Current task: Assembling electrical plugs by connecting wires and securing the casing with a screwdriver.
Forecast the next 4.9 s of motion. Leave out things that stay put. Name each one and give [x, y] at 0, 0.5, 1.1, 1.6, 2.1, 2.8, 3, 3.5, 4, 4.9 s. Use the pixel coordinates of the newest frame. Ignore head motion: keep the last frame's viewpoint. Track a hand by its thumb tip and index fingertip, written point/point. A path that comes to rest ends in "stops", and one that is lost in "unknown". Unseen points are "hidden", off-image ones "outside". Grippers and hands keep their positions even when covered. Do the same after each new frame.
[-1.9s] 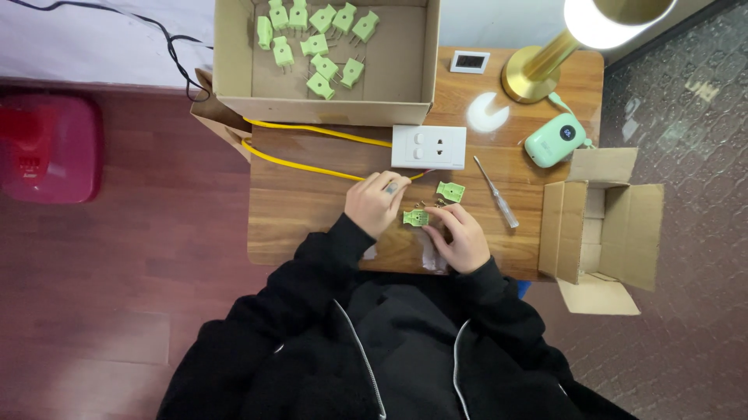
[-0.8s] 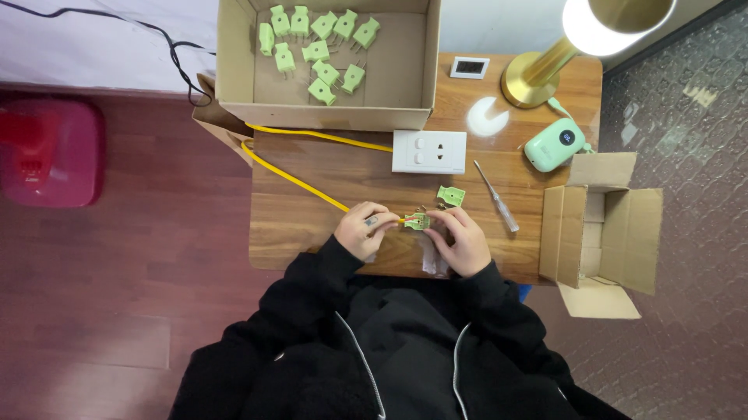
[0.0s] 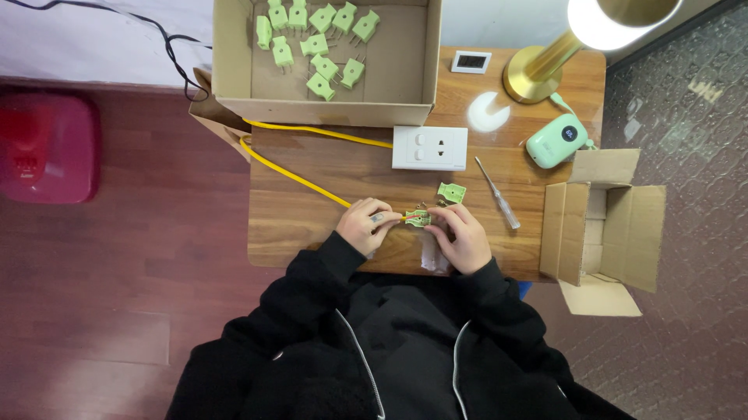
right hand: [428, 225]/[429, 211] [446, 210]/[445, 208] [437, 219]/[430, 220] [431, 227]/[432, 226] [452, 209]/[449, 209] [436, 214]/[435, 214] [442, 215]/[436, 219] [443, 219]/[439, 223] [428, 215]/[434, 219] [450, 201]/[455, 188]

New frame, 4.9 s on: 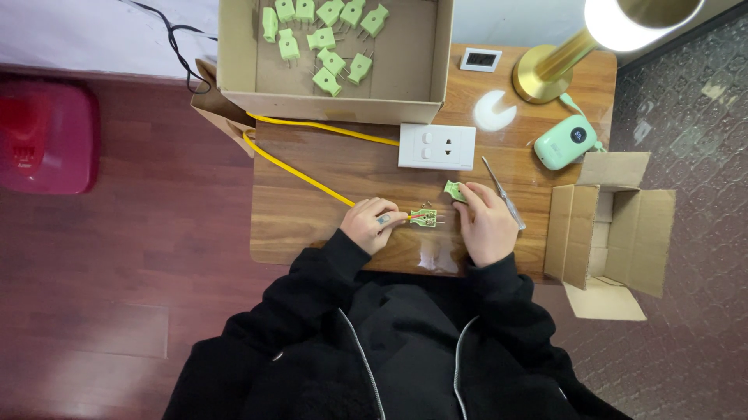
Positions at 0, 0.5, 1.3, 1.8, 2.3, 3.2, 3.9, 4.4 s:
green plug cover: [456, 191] [457, 200] [445, 208] [426, 219] [426, 219] [424, 218] [424, 221] [456, 199]
right hand: [456, 201]/[462, 188] [464, 202]/[463, 193] [442, 218]/[448, 198] [427, 228]/[427, 211] [429, 227]/[428, 211] [428, 228]/[427, 212] [425, 231]/[425, 212] [453, 210]/[460, 192]

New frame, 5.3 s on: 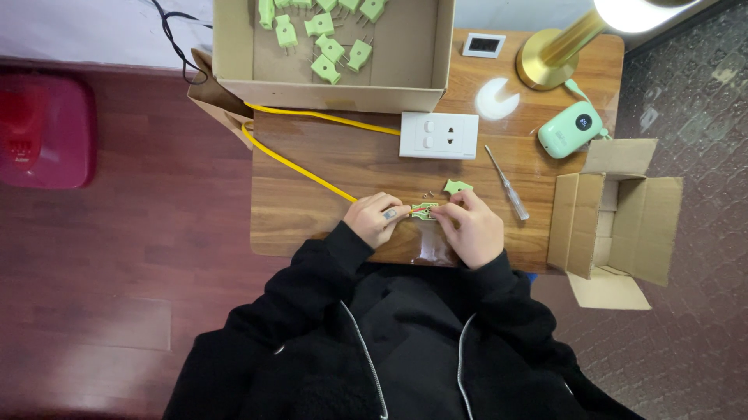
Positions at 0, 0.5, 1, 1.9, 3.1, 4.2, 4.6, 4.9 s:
green plug cover: [458, 188] [458, 188] [457, 190] [426, 212] stops
left hand: [406, 213]/[406, 212] [407, 213]/[407, 212] [407, 213]/[404, 213] [407, 213]/[406, 212] [427, 216]/[430, 214] [427, 199]/[422, 197] stops
right hand: [436, 211]/[438, 214] [434, 214]/[436, 212] [454, 203]/[464, 179] [427, 221]/[427, 205] [438, 221]/[440, 218] [432, 224]/[432, 207] stops

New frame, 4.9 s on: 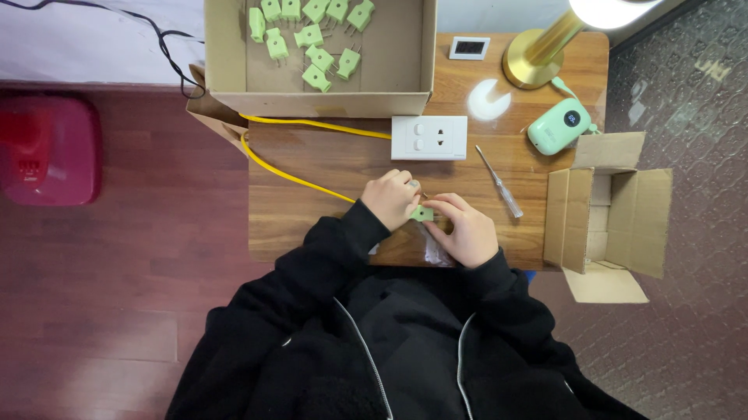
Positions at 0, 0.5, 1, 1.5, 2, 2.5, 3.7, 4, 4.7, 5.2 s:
yellow electrical cable: [300, 182] [300, 182] [300, 182] [301, 183] [301, 180] [291, 195] stops
green plug base with prongs: [423, 215] [426, 215] [425, 216] [423, 217] [426, 216] [419, 187] stops
green plug cover: [423, 213] [427, 213] [425, 215] [423, 216] [426, 216] [418, 188] stops
clear-handled screwdriver: [499, 183] [499, 183] [499, 183] [499, 183] [499, 183] [499, 183] [499, 183] [499, 183] [500, 188] [489, 210]
left hand: [417, 199]/[410, 196] [423, 217]/[416, 212] [419, 225]/[415, 218] [416, 222]/[417, 217] [421, 222]/[422, 209] [423, 197]/[418, 189] stops
right hand: [424, 224]/[424, 207] [426, 225]/[425, 207] [425, 224]/[425, 207] [424, 226]/[426, 208] [422, 225]/[422, 206] [426, 199]/[428, 198] [422, 187]/[421, 191] [421, 189]/[421, 189] [504, 205]/[517, 201] [500, 220]/[502, 212]

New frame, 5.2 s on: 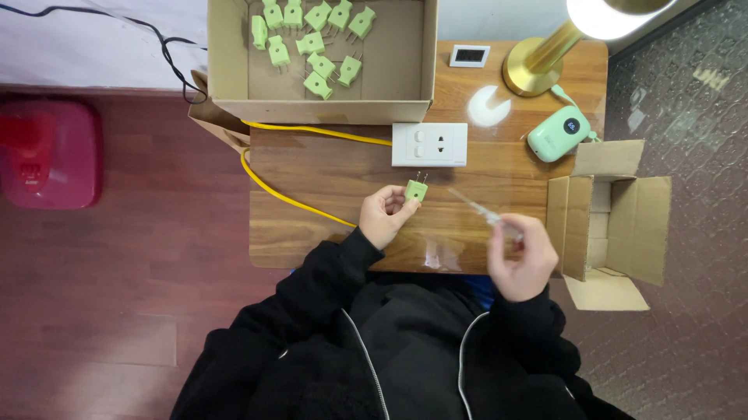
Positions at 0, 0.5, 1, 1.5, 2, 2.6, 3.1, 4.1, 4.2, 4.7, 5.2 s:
clear-handled screwdriver: [489, 216] [453, 222] [455, 223] [453, 220] [453, 224] [451, 234] [449, 227] [453, 222] [453, 217] [449, 222] [445, 221]
right hand: [499, 225]/[501, 218] [469, 234]/[460, 230] [463, 232]/[456, 224] [459, 229]/[450, 228] [456, 228]/[458, 207] [452, 234]/[449, 213] [457, 224]/[452, 207] [457, 225]/[459, 219] [458, 222]/[458, 218] [448, 223]/[454, 217] [448, 222]/[456, 228]

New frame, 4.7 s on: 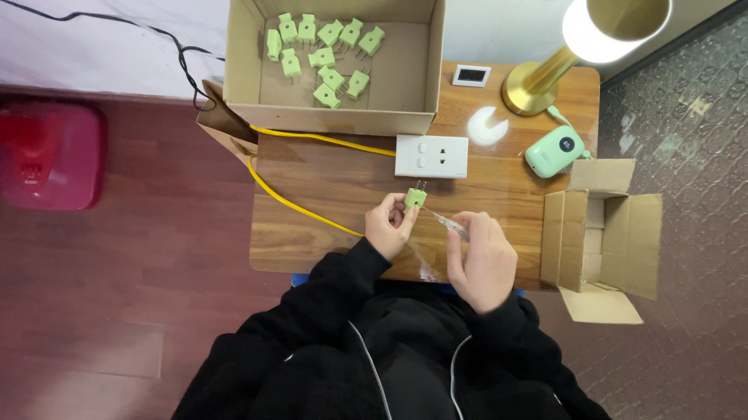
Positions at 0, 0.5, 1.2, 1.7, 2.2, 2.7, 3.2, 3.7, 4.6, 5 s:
yellow electrical cable: [297, 209] [298, 208] [299, 208] [298, 209] [298, 209] [298, 209] [298, 207] [298, 202] [336, 161] [336, 153]
green plug base with prongs: [416, 198] [415, 197] [418, 201] [417, 200] [420, 201] [421, 201] [423, 202] [432, 201] [449, 154] [447, 155]
green plug cover: [415, 199] [415, 198] [418, 202] [417, 201] [420, 203] [421, 202] [423, 203] [431, 202] [449, 155] [447, 155]
clear-handled screwdriver: [452, 226] [447, 227] [453, 232] [453, 230] [464, 229] [524, 209] [510, 201] stops
left hand: [415, 208]/[411, 201] [414, 206]/[413, 198] [416, 211]/[414, 202] [414, 212]/[414, 202] [415, 213]/[414, 199] [416, 213]/[414, 199] [418, 215]/[415, 201] [422, 217]/[425, 192] [410, 189]/[410, 167] [427, 176]/[415, 143]
right hand: [450, 229]/[456, 224] [450, 229]/[457, 235] [454, 241]/[457, 236] [454, 235]/[460, 237] [463, 231]/[468, 231] [525, 217]/[535, 220] [506, 217]/[514, 209] [424, 213]/[416, 209] [453, 160]/[453, 145] [441, 154]/[448, 143]

